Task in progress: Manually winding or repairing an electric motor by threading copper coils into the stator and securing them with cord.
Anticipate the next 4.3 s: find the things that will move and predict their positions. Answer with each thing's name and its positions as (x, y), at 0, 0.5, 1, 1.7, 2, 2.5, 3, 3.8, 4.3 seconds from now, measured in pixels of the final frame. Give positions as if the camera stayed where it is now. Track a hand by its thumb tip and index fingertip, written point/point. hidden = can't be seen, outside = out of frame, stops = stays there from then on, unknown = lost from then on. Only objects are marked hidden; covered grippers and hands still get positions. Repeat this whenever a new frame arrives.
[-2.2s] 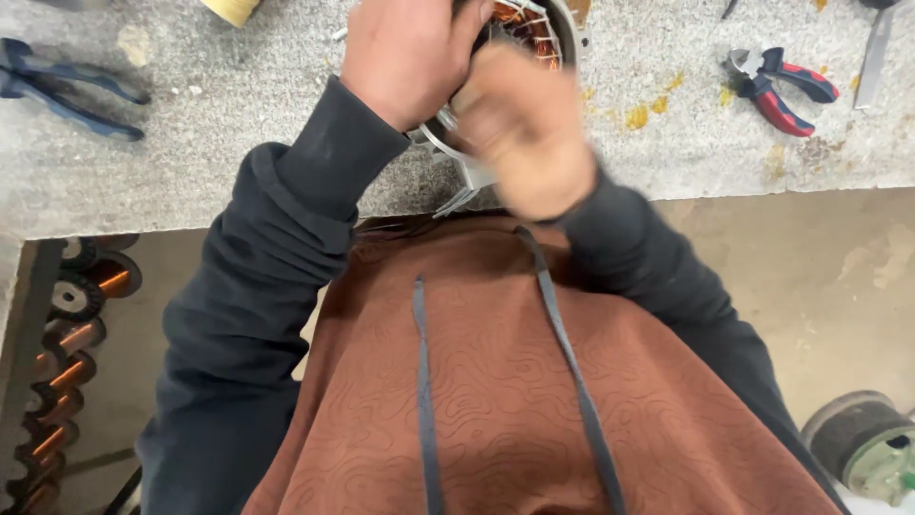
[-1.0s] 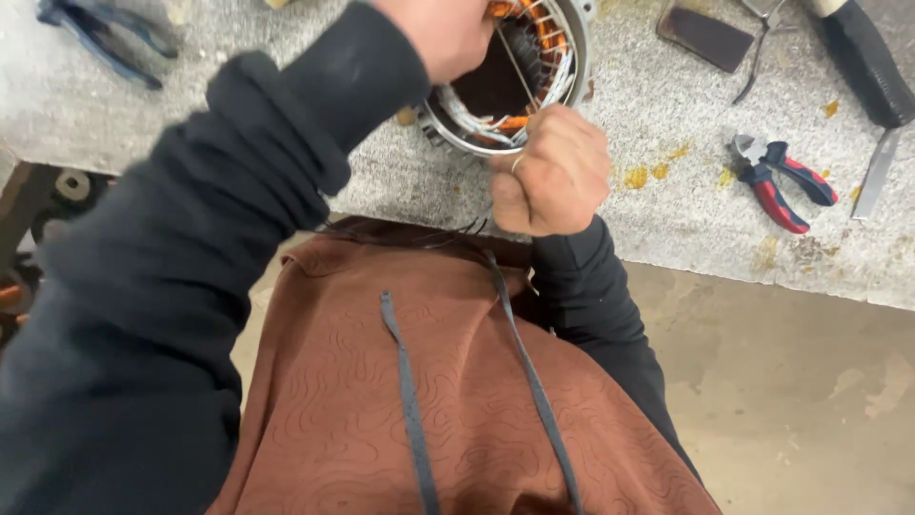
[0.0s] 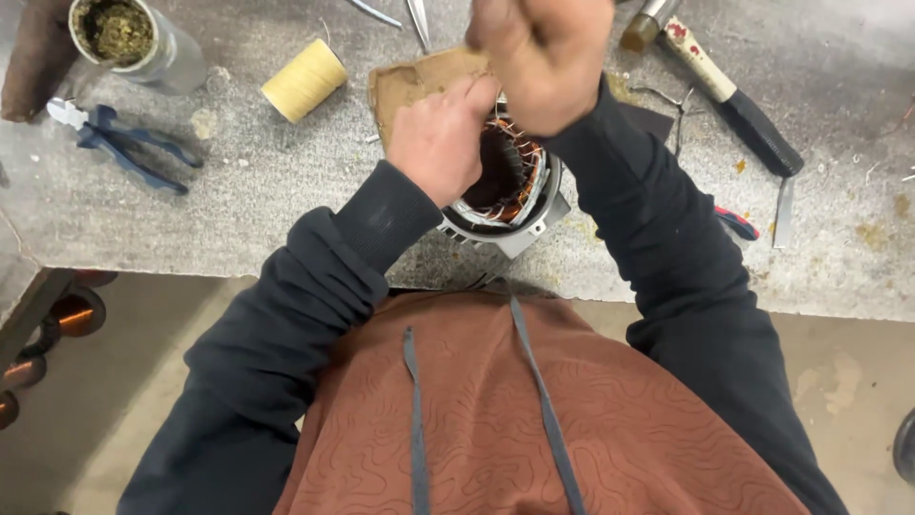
motor stator in finned metal housing: (497, 179) (508, 169) (495, 168) (489, 176) (489, 173) (488, 175) (497, 167) (500, 159) (498, 158)
length of cream lacing cord: (500, 107) (520, 74) (513, 30) (480, 38) (497, 35) (478, 46) (489, 115) (477, 236) (482, 203)
left hand: (470, 126)/(494, 84) (498, 129)/(505, 62) (488, 122)/(490, 86) (480, 124)/(481, 74) (481, 125)/(484, 75) (484, 123)/(483, 79) (485, 123)/(484, 77) (496, 113)/(497, 68) (489, 111)/(488, 70)
right hand: (494, 14)/(480, 34) (540, 8)/(538, 58) outside (500, 132)/(514, 122) (509, 117)/(514, 91) (506, 137)/(514, 124) (574, 338)/(582, 303) (880, 304)/(819, 303) (501, 248)/(504, 224)

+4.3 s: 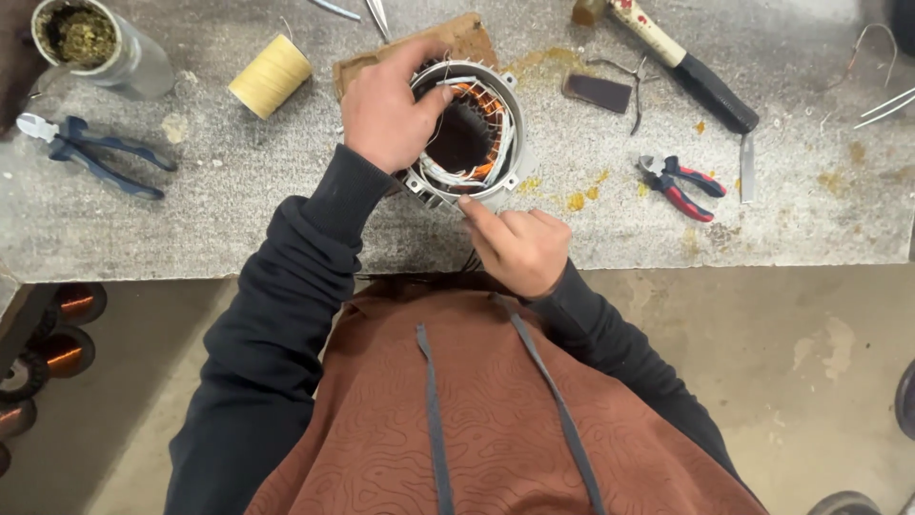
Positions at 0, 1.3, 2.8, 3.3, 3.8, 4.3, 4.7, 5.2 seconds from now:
motor stator in finned metal housing: (460, 136) (466, 139) (460, 134) (465, 157) (471, 161) (454, 159) (459, 160) (451, 170)
length of cream lacing cord: (446, 179) (486, 134) (482, 137) (538, 94) (518, 85) (459, 136) (450, 177) (450, 215)
left hand: (447, 89)/(441, 50) (451, 86)/(429, 62) (449, 89)/(438, 44) (441, 145)/(453, 109) (479, 151)/(479, 140) (461, 151)/(453, 156) (436, 202)/(421, 207) (458, 227)/(433, 227)
right hand: (469, 224)/(468, 198) (553, 178)/(538, 183) (491, 168)/(500, 196) (554, 79)/(541, 130) (537, 70)/(524, 119) (455, 182)/(448, 129) (440, 199)/(445, 180) (447, 233)/(459, 219)

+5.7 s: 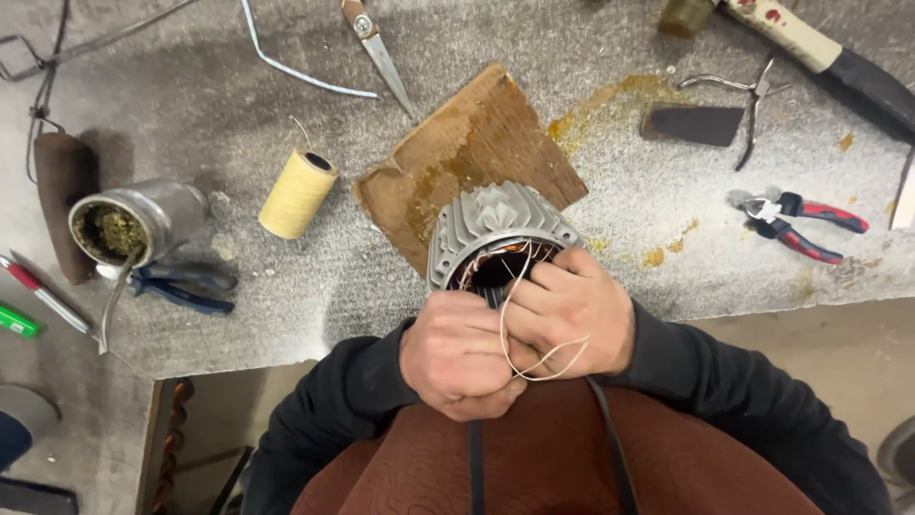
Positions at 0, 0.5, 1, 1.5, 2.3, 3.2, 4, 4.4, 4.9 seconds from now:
motor stator in finned metal housing: (497, 250) (498, 239) (510, 294) (532, 318) (525, 302) (514, 296) (528, 291) (528, 283) (524, 274)
length of cream lacing cord: (506, 343) (518, 336) (465, 292) (537, 300) (505, 144) (484, 215) (522, 265) (513, 264) (500, 255)
left hand: (524, 376)/(484, 376) (525, 369)/(491, 358) (489, 336)/(509, 300) (523, 298)/(513, 283) (523, 255)/(495, 226) (517, 251)/(487, 218) (523, 249)/(491, 210) (519, 237)/(487, 207) (518, 232)/(488, 200)
right hand: (509, 338)/(527, 327) (517, 336)/(528, 310) (524, 322)/(526, 309) (590, 331)/(582, 303) (577, 313)/(586, 304) (552, 335)/(548, 318) (525, 335)/(555, 306) (599, 495)/(597, 468) (524, 312)/(533, 308)

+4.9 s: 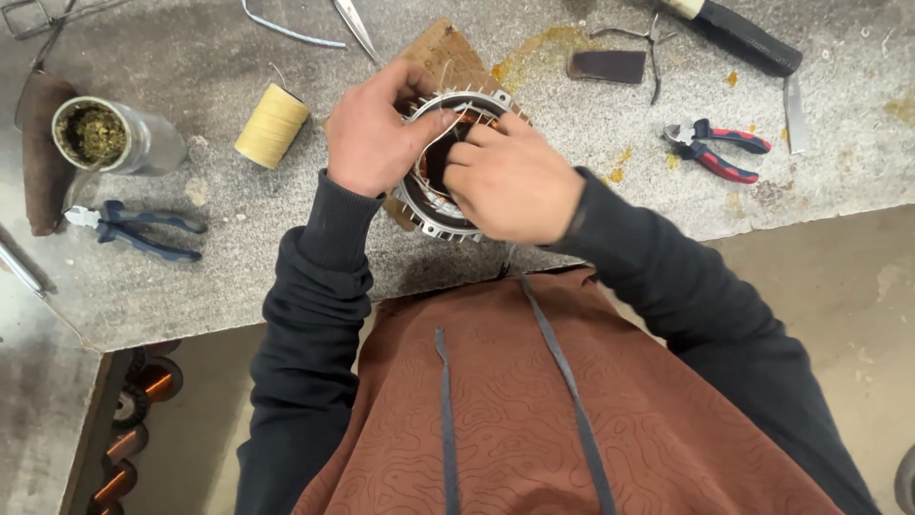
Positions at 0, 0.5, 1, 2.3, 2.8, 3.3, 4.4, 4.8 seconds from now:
motor stator in finned metal housing: (460, 164) (462, 168) (463, 167) (457, 177) (461, 185) (462, 178) (450, 175) (443, 173)
length of cream lacing cord: (436, 136) (551, 226) (531, 239) (587, 225) (596, 217) (596, 201) (554, 202) (411, 143)
left hand: (450, 116)/(425, 91) (447, 124)/(421, 94) (451, 118)/(424, 87) (460, 267)/(419, 257) (465, 279)/(432, 269) (441, 239)/(399, 238) (445, 237)/(402, 236) (420, 198)/(430, 185)
right hand: (460, 191)/(468, 188) (634, 336)/(563, 292) (549, 299)/(514, 274) (470, 242)/(477, 226) (490, 258)/(488, 239) (468, 249)/(472, 229) (466, 229)/(486, 224) (479, 206)/(487, 206)

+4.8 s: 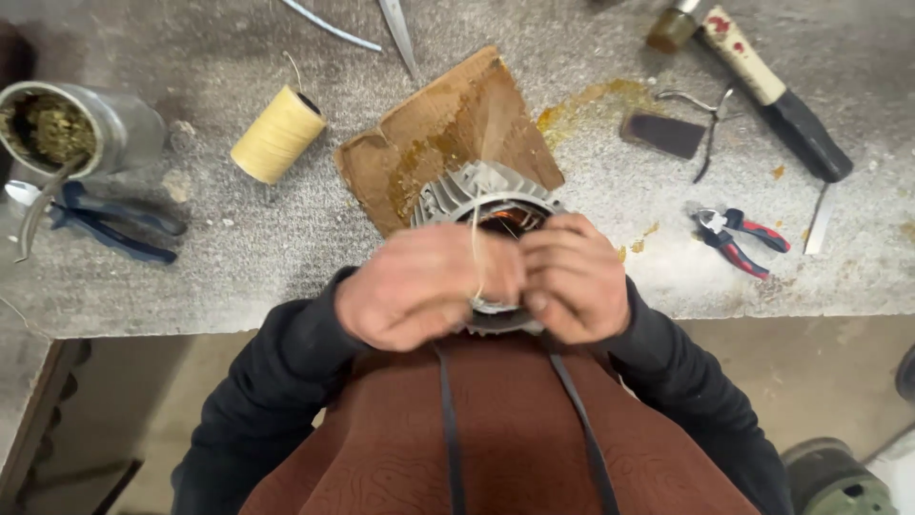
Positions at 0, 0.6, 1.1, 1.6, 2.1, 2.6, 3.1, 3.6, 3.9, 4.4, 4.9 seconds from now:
motor stator in finned metal housing: (486, 236) (514, 268) (508, 277) (500, 278) (497, 276) (494, 271) (498, 271) (494, 259) (502, 254) (516, 254) (498, 261)
length of cream lacing cord: (476, 236) (546, 176) (514, 177) (492, 151) (484, 130) (493, 128) (489, 151) (470, 147) (514, 110) (521, 180) (528, 246)
left hand: (479, 307)/(494, 296) (513, 222)/(508, 207) (512, 213)/(519, 207) (509, 204)/(508, 193) (504, 198)/(502, 182) (500, 194)/(504, 183) (498, 197)/(496, 180) (511, 175)/(514, 148) (526, 162)/(527, 129) (534, 169)/(534, 151) (498, 171)/(508, 145)
right hand: (524, 287)/(529, 283) (599, 241)/(567, 223) (537, 249)/(544, 230) (547, 221)/(551, 205) (550, 229)/(558, 200) (536, 219)/(556, 201) (555, 268)/(560, 239) (523, 229)/(537, 238) (533, 191)/(539, 192) (537, 260)/(582, 235) (569, 272)/(614, 291)

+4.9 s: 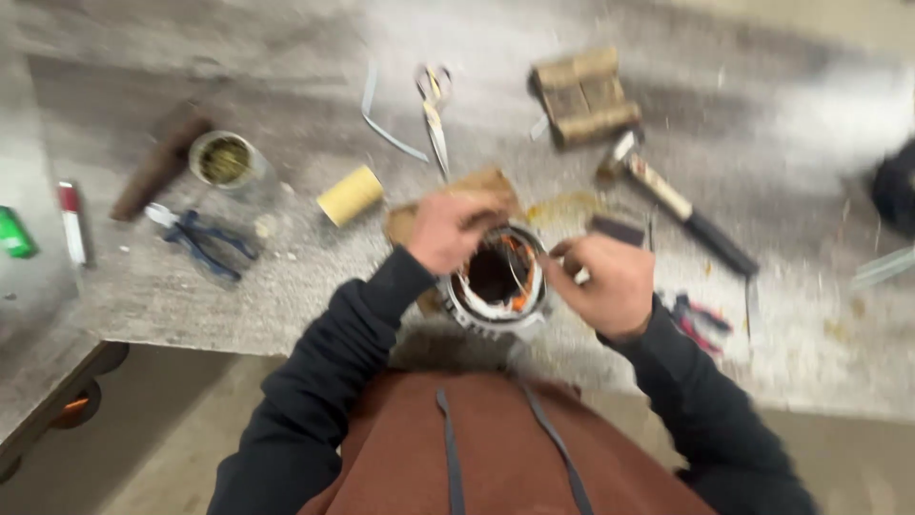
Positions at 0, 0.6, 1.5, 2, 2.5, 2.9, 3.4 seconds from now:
motor stator in finned metal housing: (495, 279) (501, 273) (495, 277) (497, 273) (497, 273) (480, 270) (474, 266)
length of cream lacing cord: (515, 257) (507, 223) (520, 314) (523, 343) (549, 358) (548, 339) (551, 330)
left hand: (498, 217)/(505, 204) (507, 219)/(505, 212) (512, 219)/(502, 214) (512, 236)/(501, 229) (511, 354)/(490, 346) (500, 356)/(470, 345) (530, 351)/(504, 339)
right hand: (539, 263)/(567, 274) (511, 284)/(525, 271) (582, 409)/(525, 342) (650, 403)/(544, 310) (571, 332)/(542, 298) (504, 267)/(507, 247) (500, 265)/(501, 241)

